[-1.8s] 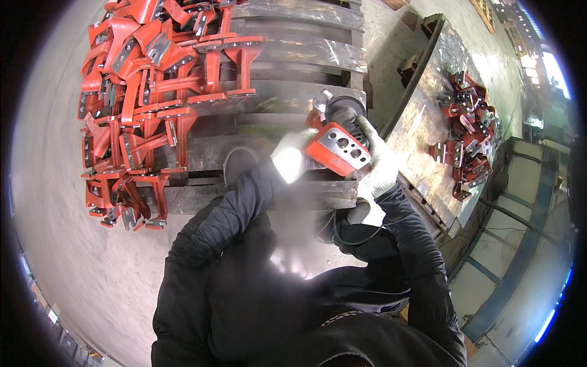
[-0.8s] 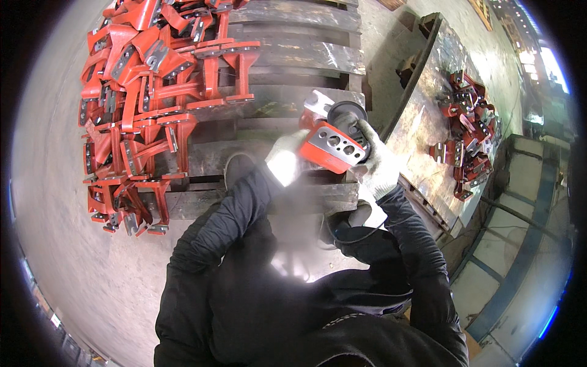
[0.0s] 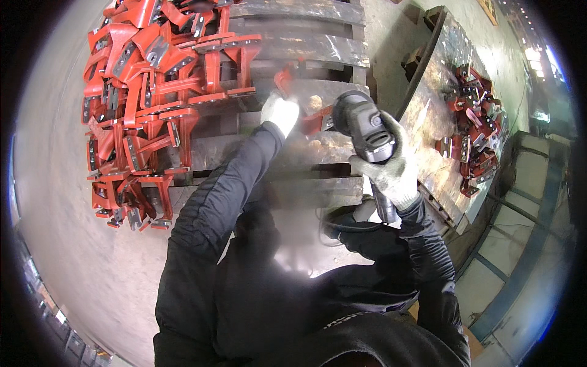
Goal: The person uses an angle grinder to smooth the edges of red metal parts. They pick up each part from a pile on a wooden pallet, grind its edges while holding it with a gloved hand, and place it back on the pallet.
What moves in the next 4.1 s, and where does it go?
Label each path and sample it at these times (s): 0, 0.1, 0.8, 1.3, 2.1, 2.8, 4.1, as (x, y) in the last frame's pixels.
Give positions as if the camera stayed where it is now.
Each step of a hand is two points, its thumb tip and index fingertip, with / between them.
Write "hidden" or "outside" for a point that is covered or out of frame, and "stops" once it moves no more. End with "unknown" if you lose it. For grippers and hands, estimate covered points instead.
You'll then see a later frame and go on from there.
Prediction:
left hand: (290, 95)/(282, 96) (292, 96)/(283, 97) (295, 98)/(285, 96) (288, 100)/(291, 102) (285, 91)/(299, 91) (304, 110)/(312, 99) (283, 96)/(299, 98)
right hand: (358, 158)/(385, 114) (349, 161)/(374, 114) (352, 161)/(378, 115) (358, 156)/(381, 115) (361, 149)/(386, 116) (346, 155)/(369, 109) (358, 155)/(386, 113)

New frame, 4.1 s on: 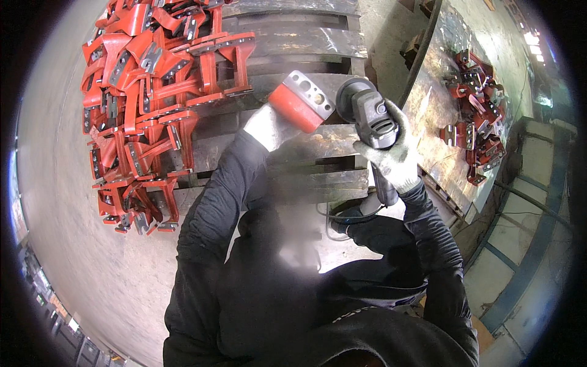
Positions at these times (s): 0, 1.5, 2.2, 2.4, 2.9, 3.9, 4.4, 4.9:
black angle grinder: (376, 128) (358, 120) (345, 119) (334, 120) (348, 110) (338, 119) (349, 121) (340, 107)
red metal bracket: (301, 101) (318, 84) stops
left hand: (281, 92)/(297, 92) (304, 97)/(289, 76) (303, 95)/(283, 71) (304, 94)/(285, 69) (303, 95)/(285, 69) (303, 95)/(286, 70) stops
right hand: (359, 147)/(386, 103) (335, 94)/(338, 73) (335, 136)/(356, 106) (326, 136)/(343, 104) (337, 121)/(354, 89) (328, 134)/(343, 107) (336, 126)/(353, 97) (319, 99)/(325, 91)

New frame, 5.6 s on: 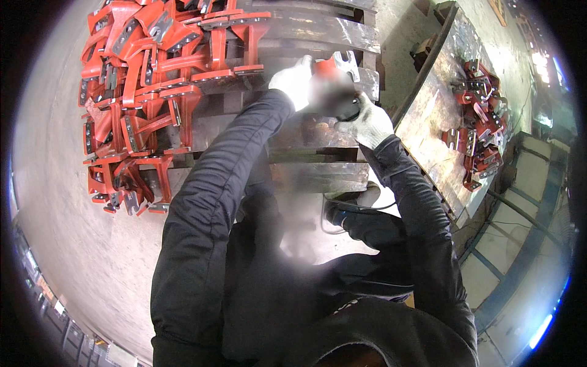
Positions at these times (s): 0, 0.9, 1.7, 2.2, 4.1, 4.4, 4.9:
black angle grinder: (344, 106) (339, 99) (340, 89) (354, 97) (478, 199) (464, 179) (444, 163)
red metal bracket: (333, 70) (329, 71) (328, 70) (329, 71) outside stops
left hand: (312, 84)/(301, 57) (312, 85)/(300, 57) (313, 84)/(301, 56) (313, 85)/(302, 57) (364, 50)/(359, 35) (125, 178)/(111, 172) (126, 126)/(115, 123)
right hand: (337, 124)/(351, 94) (333, 101)/(350, 77) (325, 80)/(348, 54) (335, 108)/(357, 80) (505, 201)/(499, 186) (496, 168)/(486, 149) (475, 143)/(466, 129)

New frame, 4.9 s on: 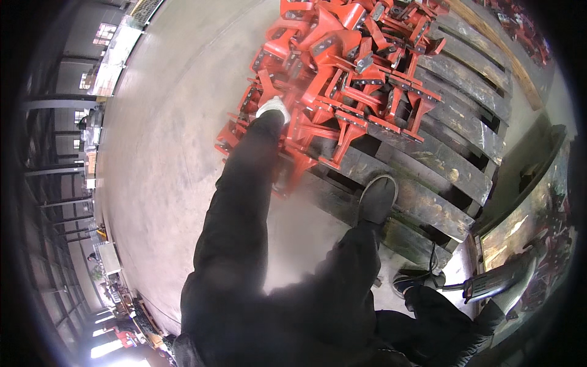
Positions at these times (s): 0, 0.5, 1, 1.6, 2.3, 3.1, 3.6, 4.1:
black angle grinder: (503, 276) (500, 270) (498, 279) (491, 258) (492, 198) (486, 215) (487, 217) (492, 206)
red metal bracket: hidden (259, 97) (286, 93) (461, 161) (446, 158) (457, 156) stops
left hand: (287, 114)/(276, 105) (286, 108)/(276, 99) (279, 112)/(285, 99) (447, 165)/(447, 137) (441, 160)/(433, 136) (443, 157)/(440, 139) stops
right hand: (530, 266)/(530, 254) (523, 264)/(520, 260) (518, 266)/(513, 261) (500, 243)/(510, 235) (493, 165)/(493, 164) (478, 198)/(498, 180) (477, 199)/(497, 176) (480, 184)/(496, 162)

